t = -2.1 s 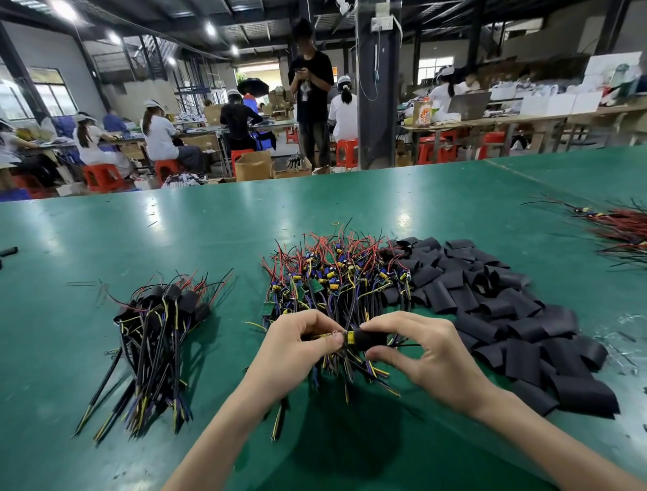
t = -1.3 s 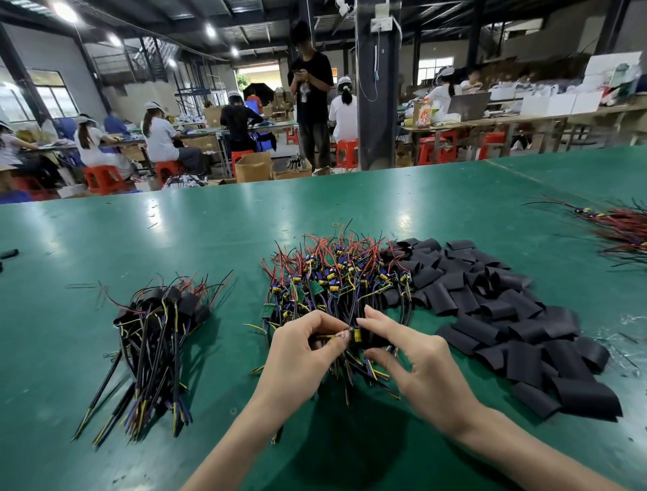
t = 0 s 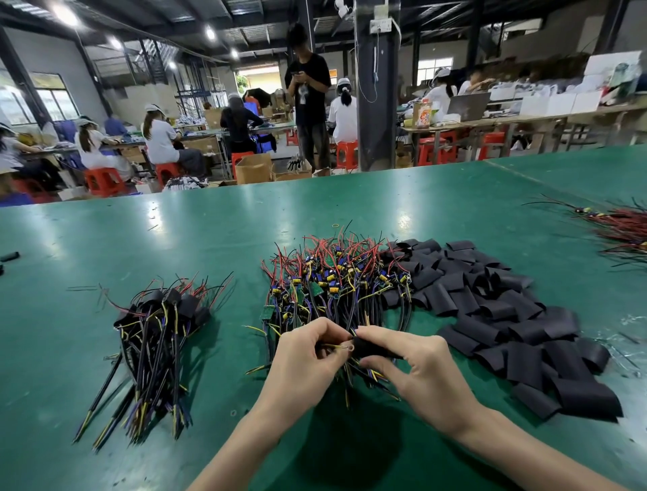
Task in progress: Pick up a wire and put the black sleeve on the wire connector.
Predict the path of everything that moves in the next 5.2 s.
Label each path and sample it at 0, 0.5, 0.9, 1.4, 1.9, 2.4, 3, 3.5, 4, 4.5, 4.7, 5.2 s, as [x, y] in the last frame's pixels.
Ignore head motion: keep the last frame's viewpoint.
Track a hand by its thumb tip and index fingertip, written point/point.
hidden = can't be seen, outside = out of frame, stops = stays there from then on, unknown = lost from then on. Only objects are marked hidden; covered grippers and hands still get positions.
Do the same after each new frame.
wire with connector board: [346, 346] [348, 348] [243, 287] [165, 312] [169, 315] stops
black sleeve: [371, 347] [371, 346] [264, 273] [175, 299] [177, 293] stops
wire with connector board: hidden hidden hidden hidden hidden [316, 269] [308, 144] [295, 304] [295, 309] [297, 310] [299, 316] [303, 320]
black sleeve: hidden hidden hidden [465, 304] [438, 311] [428, 313] [425, 317] [418, 312] [411, 319] [412, 318] [411, 315] [416, 313]
left hand: [350, 344]/[353, 345] [345, 345]/[351, 340] [245, 284]/[250, 270] [168, 332]/[158, 299] [246, 301]/[233, 285] [318, 261]/[302, 273] [308, 157]/[309, 136] [284, 319]/[298, 297] [285, 321]/[295, 301] [288, 321]/[301, 301] [291, 329]/[304, 309] [291, 330]/[309, 310]
right hand: [361, 364]/[357, 330] [361, 362]/[354, 330] [384, 319]/[390, 276] [451, 318]/[452, 287] [434, 342]/[420, 306] [422, 330]/[407, 298] [420, 323]/[418, 294] [412, 326]/[406, 288] [409, 332]/[400, 296] [408, 331]/[406, 295] [403, 332]/[406, 296] [403, 329]/[413, 294]

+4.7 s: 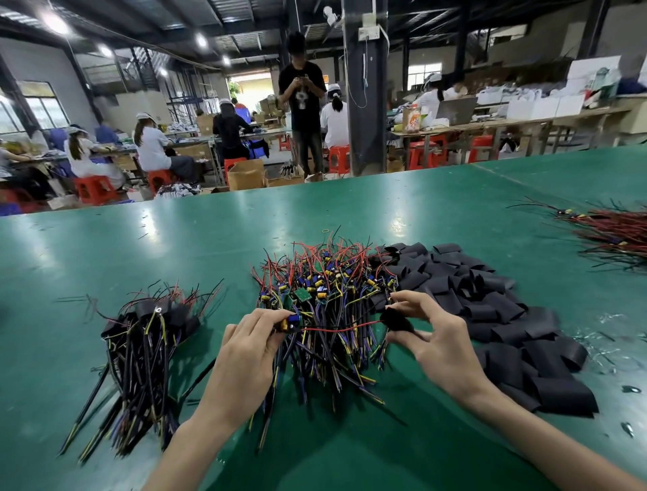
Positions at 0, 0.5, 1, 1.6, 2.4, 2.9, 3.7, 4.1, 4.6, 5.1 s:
wire with connector board: [285, 323] [289, 327] [314, 333] [338, 344] [335, 350] [336, 357] [146, 320] stops
black sleeve: [394, 320] [400, 317] [384, 334] [368, 346] [362, 355] [358, 361] [160, 299] stops
black sleeve: hidden hidden hidden hidden hidden [416, 340] [412, 340] [414, 339] [409, 332] [407, 322]
left hand: [278, 336]/[291, 316] [278, 337]/[296, 317] [308, 345]/[313, 318] [329, 353]/[337, 336] [337, 356]/[347, 323] [331, 361]/[342, 328] [147, 330]/[144, 312] [238, 298]/[236, 293] [291, 301]/[277, 304] [291, 292]/[284, 289]
right hand: [388, 337]/[390, 300] [388, 333]/[397, 298] [384, 349]/[371, 313] [361, 361]/[353, 313] [357, 371]/[343, 319] [351, 373]/[341, 320] [398, 339]/[397, 317] [404, 341]/[405, 314] [403, 339]/[401, 308] [396, 332]/[398, 295]

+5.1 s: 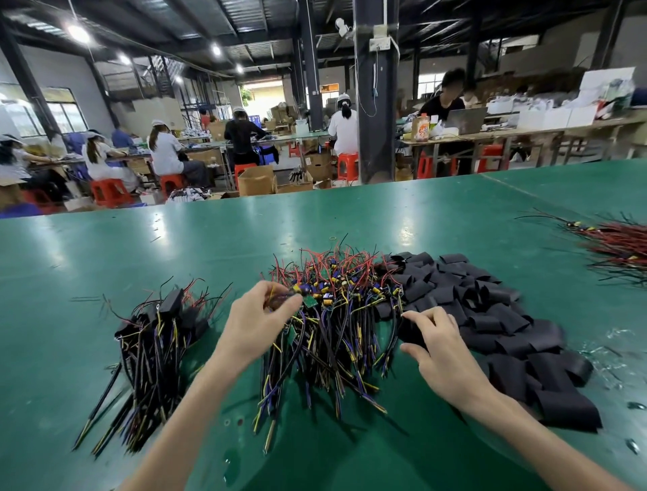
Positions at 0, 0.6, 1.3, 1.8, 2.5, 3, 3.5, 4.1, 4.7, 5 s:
wire with connector board: [280, 298] [291, 314] [285, 312] [306, 322] [345, 344] [347, 354] [347, 358] [345, 353] [165, 303] [164, 318]
black sleeve: [410, 331] [409, 332] [403, 327] [399, 330] [379, 349] [374, 355] [371, 362] [367, 361] [175, 283] [175, 299]
left hand: [297, 298]/[291, 295] [290, 324]/[291, 309] [280, 321]/[285, 308] [303, 332]/[308, 316] [341, 350]/[345, 334] [346, 359]/[350, 339] [350, 365]/[343, 353] [346, 360]/[349, 346] [164, 314]/[147, 280] [165, 342]/[165, 300]
right hand: [400, 340]/[402, 304] [401, 344]/[398, 320] [406, 344]/[390, 319] [398, 349]/[387, 313] [374, 365]/[364, 333] [371, 372]/[360, 337] [368, 381]/[353, 345] [363, 379]/[353, 340] [423, 339]/[430, 309] [430, 335]/[430, 317]

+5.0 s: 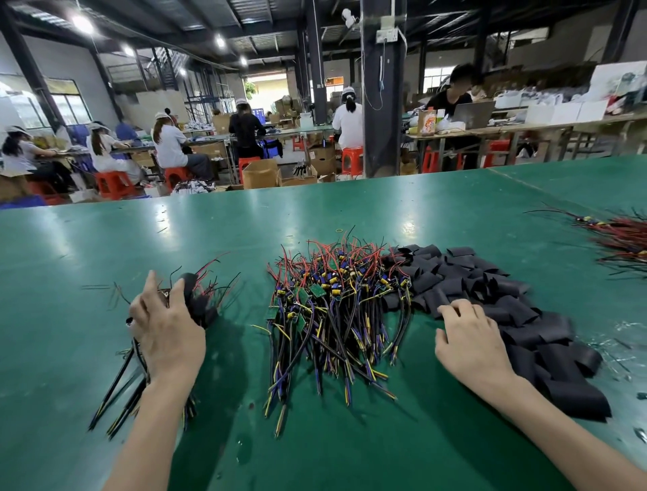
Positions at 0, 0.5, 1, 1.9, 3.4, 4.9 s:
wire with connector board: [177, 304] [187, 309] [195, 310] stops
black sleeve: [187, 285] [192, 287] [203, 292] stops
wire with connector board: hidden hidden [302, 306] [302, 311] [303, 332] [345, 335]
black sleeve: hidden hidden [437, 312] [420, 318] [416, 323] [399, 333]
left hand: [177, 328]/[176, 287] [209, 311]/[185, 281] [314, 315]/[294, 295] [317, 308]/[304, 311] [303, 323]/[303, 328] [343, 339]/[361, 325]
right hand: [439, 325]/[439, 308] [431, 322]/[427, 294] [422, 318]/[426, 312] [410, 326]/[410, 294] [408, 339]/[409, 301] [394, 348]/[388, 311]

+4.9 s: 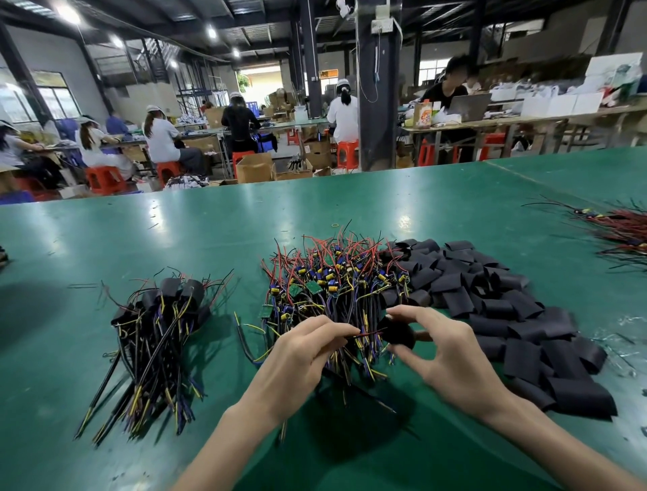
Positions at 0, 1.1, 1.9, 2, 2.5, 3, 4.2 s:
wire with connector board: [342, 335] [324, 339] [324, 342] [325, 341] [345, 340] [347, 342] [357, 343]
black sleeve: [397, 332] [423, 317] [399, 336] [396, 339] [377, 346] stops
left hand: [339, 340]/[358, 325] [312, 362]/[311, 343] [321, 333]/[321, 334] [322, 330]/[322, 334] [341, 325]/[343, 333] [343, 326]/[345, 330] [350, 337]/[355, 342]
right hand: [392, 348]/[386, 309] [415, 323]/[412, 315] [391, 355]/[385, 324] [387, 358]/[380, 327] [373, 362]/[362, 329] [375, 366]/[362, 328] [366, 361]/[361, 326]

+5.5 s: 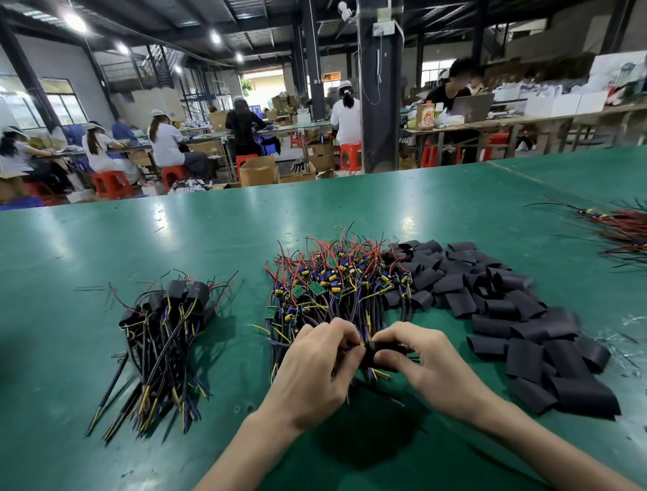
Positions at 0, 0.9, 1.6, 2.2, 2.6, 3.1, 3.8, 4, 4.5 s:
wire with connector board: [363, 350] [355, 353] [350, 349] [298, 307] [140, 282] [172, 295] [167, 304] [167, 304] hidden
black sleeve: [382, 353] [375, 351] [373, 350] [320, 298] [161, 274] [187, 283] [180, 289] [180, 289] hidden
wire with connector board: hidden hidden hidden hidden hidden [298, 291] [304, 283] [310, 258] [285, 208]
left hand: [366, 347]/[358, 345] [374, 357]/[365, 350] [355, 358]/[344, 358] [321, 312]/[309, 287] [166, 270]/[138, 282] [201, 282]/[169, 271] [318, 284]/[311, 282] [323, 257]/[311, 248] [284, 180]/[303, 184]
right hand: [371, 355]/[368, 346] [375, 358]/[373, 354] [381, 357]/[367, 352] [403, 310]/[407, 279] [419, 326]/[418, 299] [436, 316]/[441, 288] [438, 312]/[443, 302] [437, 312]/[449, 305] [446, 327]/[443, 293]

